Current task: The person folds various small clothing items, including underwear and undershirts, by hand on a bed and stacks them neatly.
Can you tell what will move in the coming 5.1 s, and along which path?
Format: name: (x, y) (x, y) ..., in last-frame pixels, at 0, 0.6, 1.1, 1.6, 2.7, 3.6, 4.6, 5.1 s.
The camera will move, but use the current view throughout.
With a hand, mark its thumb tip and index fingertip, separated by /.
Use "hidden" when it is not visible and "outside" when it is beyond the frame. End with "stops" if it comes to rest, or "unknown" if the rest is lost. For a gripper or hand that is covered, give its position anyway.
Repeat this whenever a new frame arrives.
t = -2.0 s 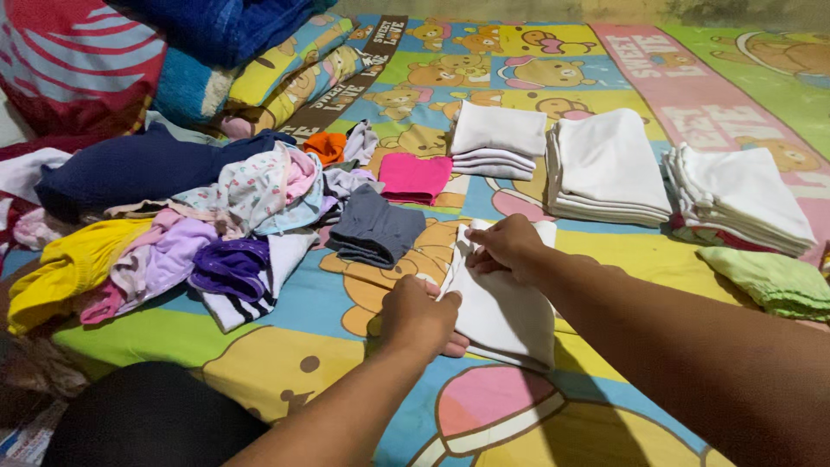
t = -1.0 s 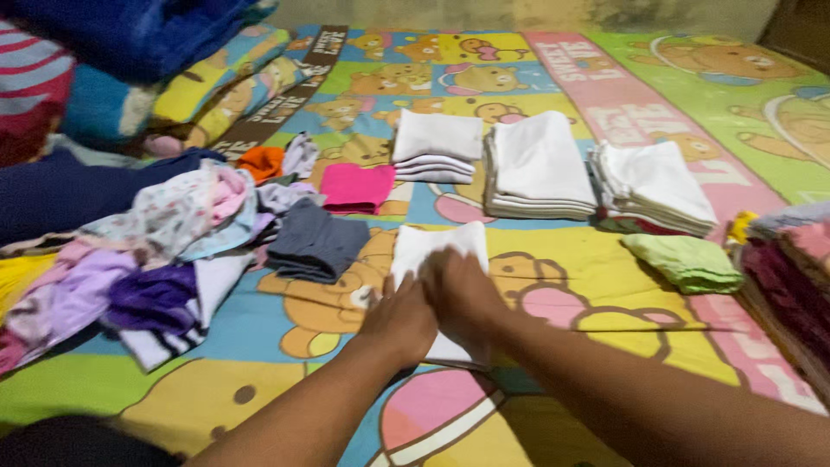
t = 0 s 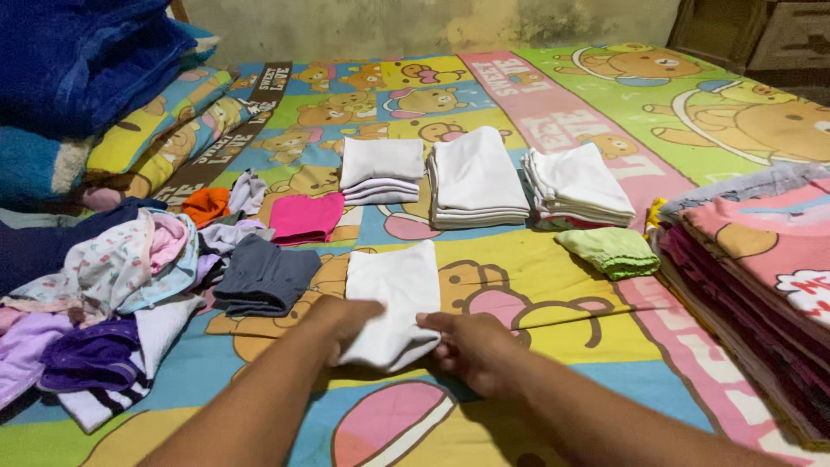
folded white undershirt: (392, 304) (521, 200) (642, 155) (611, 30) (581, 169) stops
yellow underwear: outside outside outside outside outside outside outside (243, 350)
left hand: (385, 305)/(374, 318) (483, 165)/(494, 180) (586, 107)/(587, 134) (567, 31)/(569, 36) (519, 188)/(519, 174) (303, 229)/(288, 206) outside (282, 205)/(289, 229)
right hand: (419, 318)/(425, 331) (577, 164)/(559, 174) (712, 98)/(675, 114) unknown

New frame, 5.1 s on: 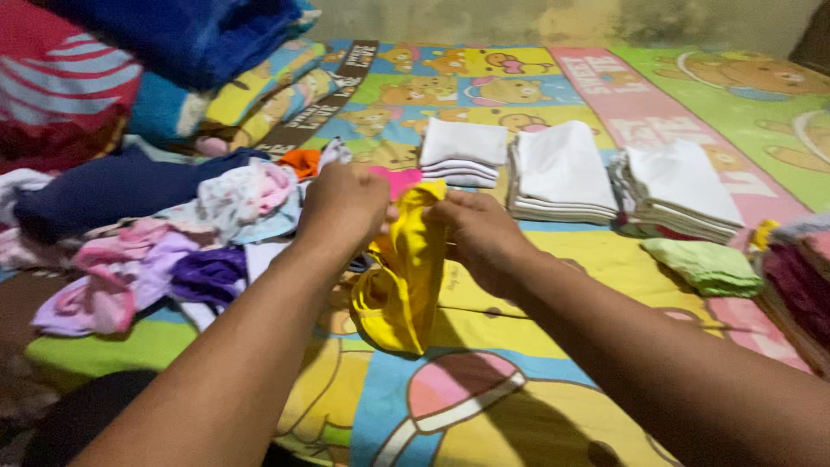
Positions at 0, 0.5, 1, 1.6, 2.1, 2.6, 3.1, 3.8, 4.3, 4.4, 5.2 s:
yellow underwear: (405, 270) (496, 268) (499, 255) (504, 263) (502, 266) (531, 273) (527, 276) (527, 243) (522, 233) (510, 200) (538, 174)
left hand: (381, 174)/(381, 197) (444, 285)/(430, 295) (403, 207)/(416, 207) (451, 215)/(449, 226) (481, 207)/(498, 203) (485, 239)/(492, 259) (504, 176)/(517, 194) (439, 218)/(437, 184) (451, 165)/(457, 150) (445, 147)/(444, 136) (439, 160)/(426, 162)
right hand: (422, 212)/(410, 205) (546, 181)/(521, 193) (585, 209)/(570, 215) (565, 236)/(545, 247) (546, 237)/(536, 248) (581, 188)/(553, 203) (539, 218)/(528, 222) (636, 201)/(614, 197) (630, 193)/(611, 182) (620, 170)/(624, 164) (667, 161)/(655, 140)

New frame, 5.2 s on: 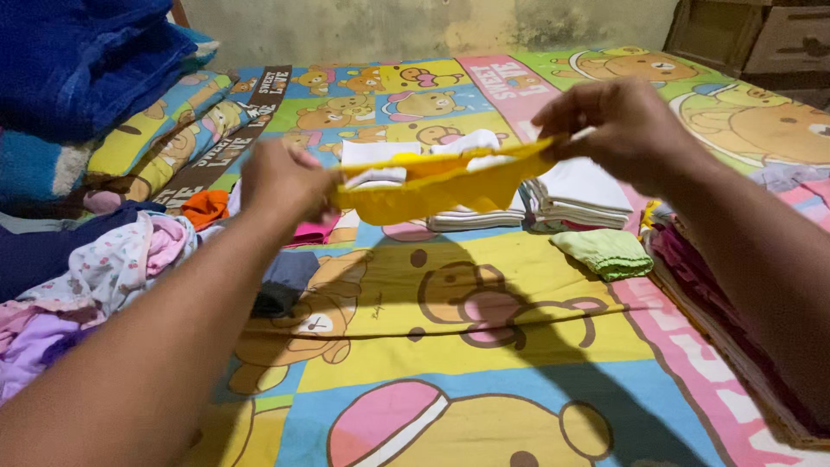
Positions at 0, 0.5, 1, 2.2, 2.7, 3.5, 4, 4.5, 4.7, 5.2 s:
yellow underwear: (441, 185) (445, 282) (446, 340) (464, 337) (447, 364) (459, 360) (495, 351) (457, 338) (463, 345) (477, 311)
left hand: (340, 183)/(327, 186) (358, 314)/(357, 310) (409, 295)/(409, 280) (415, 304)/(407, 283) (369, 318)/(358, 336) (411, 305)/(412, 320) (446, 363)/(427, 331) (432, 345)/(416, 335) (424, 334)/(433, 339) (452, 287)/(458, 332)
right hand: (553, 161)/(540, 142) (531, 326)/(523, 316) (446, 289)/(446, 279) (461, 270)/(464, 252) (457, 378)/(439, 341) (469, 333)/(457, 342) (540, 352)/(576, 374) (439, 338)/(451, 330) (430, 377)/(441, 334) (492, 289)/(472, 290)

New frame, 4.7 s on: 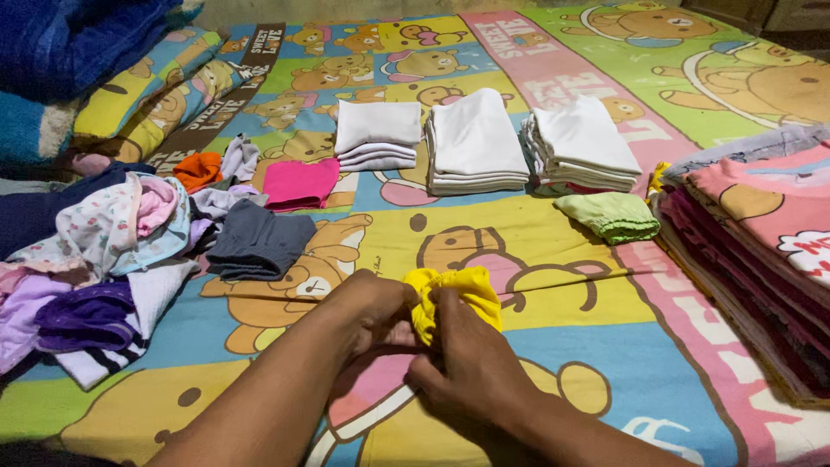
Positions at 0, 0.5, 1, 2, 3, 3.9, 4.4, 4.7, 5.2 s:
yellow underwear: (454, 301) (471, 268) (527, 240) (605, 199) (613, 205) stops
purple underwear: (88, 317) (88, 317) (88, 317) (88, 317) (88, 317) (76, 314) (273, 256) (366, 260) (376, 262)
white sock with black stripes: (143, 311) (143, 311) (143, 311) (143, 311) (143, 311) (239, 335) (307, 351) (333, 380) (273, 358)
left hand: (420, 299)/(429, 305) (448, 252)/(455, 298) (507, 244)/(486, 234) (549, 323)/(529, 283) (187, 281)/(187, 266) (83, 328)/(70, 301) (249, 218)/(250, 223) (332, 229)/(327, 218) (345, 205)/(338, 203)
right hand: (424, 340)/(436, 297) (489, 253)/(469, 255) (550, 251)/(533, 255) (631, 211)/(650, 212) (282, 243)/(286, 245) (96, 343)/(96, 344) (325, 162)/(317, 155) (467, 183)/(462, 183) (283, 377)/(276, 379)

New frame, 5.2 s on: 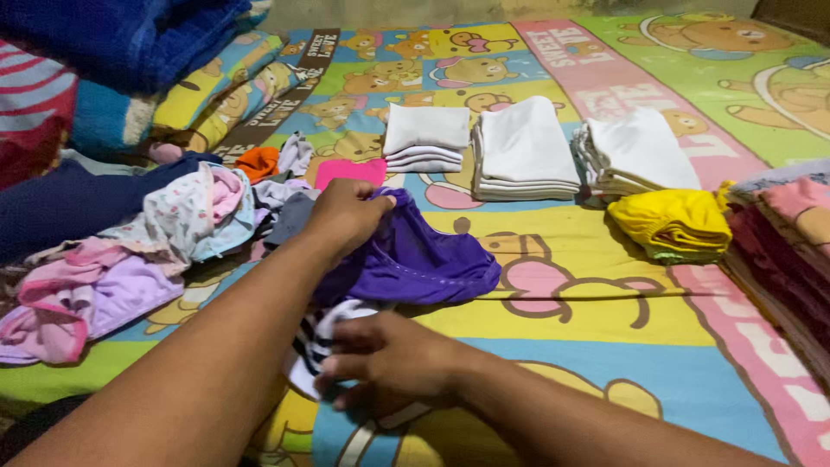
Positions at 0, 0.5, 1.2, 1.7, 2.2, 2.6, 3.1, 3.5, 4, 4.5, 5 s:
purple underwear: (415, 259) (404, 245) (484, 151) (519, 183) (532, 212) (503, 158) (539, 191) (540, 199) (494, 165) (513, 212) (509, 252)
white sock with black stripes: (327, 340) (364, 306) stops
left hand: (390, 202)/(383, 200) (412, 166)/(396, 167) (389, 138)/(399, 91) (440, 160)/(400, 159) (499, 86)/(515, 115) (447, 146)/(439, 174) (504, 167)/(491, 171) (453, 173)/(435, 171) (392, 117)/(373, 106) (405, 130)/(402, 113) (398, 253)/(401, 250)
right hand: (330, 360)/(322, 362) (459, 289)/(465, 280) (601, 110)/(593, 104) (609, 126)/(619, 101) (502, 138)/(521, 139) (607, 65)/(606, 56) (648, 113)/(648, 103) (661, 122)/(648, 114) (642, 116)/(619, 125) (661, 118)/(651, 99) (638, 284)/(624, 278)

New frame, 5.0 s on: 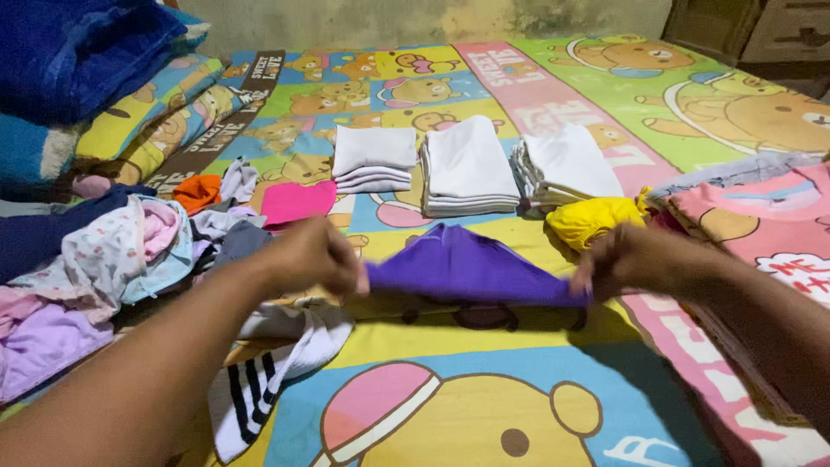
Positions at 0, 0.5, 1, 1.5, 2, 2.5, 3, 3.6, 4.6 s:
purple underwear: (467, 269) (486, 318) (485, 319) (488, 314) (482, 324) (459, 319) (458, 331) (480, 331) (516, 323)
left hand: (357, 277)/(360, 273) (446, 270)/(423, 265) (480, 302)/(452, 265) (479, 296)/(452, 262) (473, 304)/(443, 262) (393, 297)/(373, 307) (381, 322)/(361, 308) (379, 298)/(360, 315) (473, 324)/(474, 301)
right hand: (589, 291)/(576, 286) (510, 267)/(527, 281) (476, 230)/(495, 241) (488, 224)/(493, 224) (447, 269)/(445, 244) (474, 256)/(475, 239) (487, 311)/(486, 292) (447, 376)/(439, 330) (580, 332)/(612, 348)

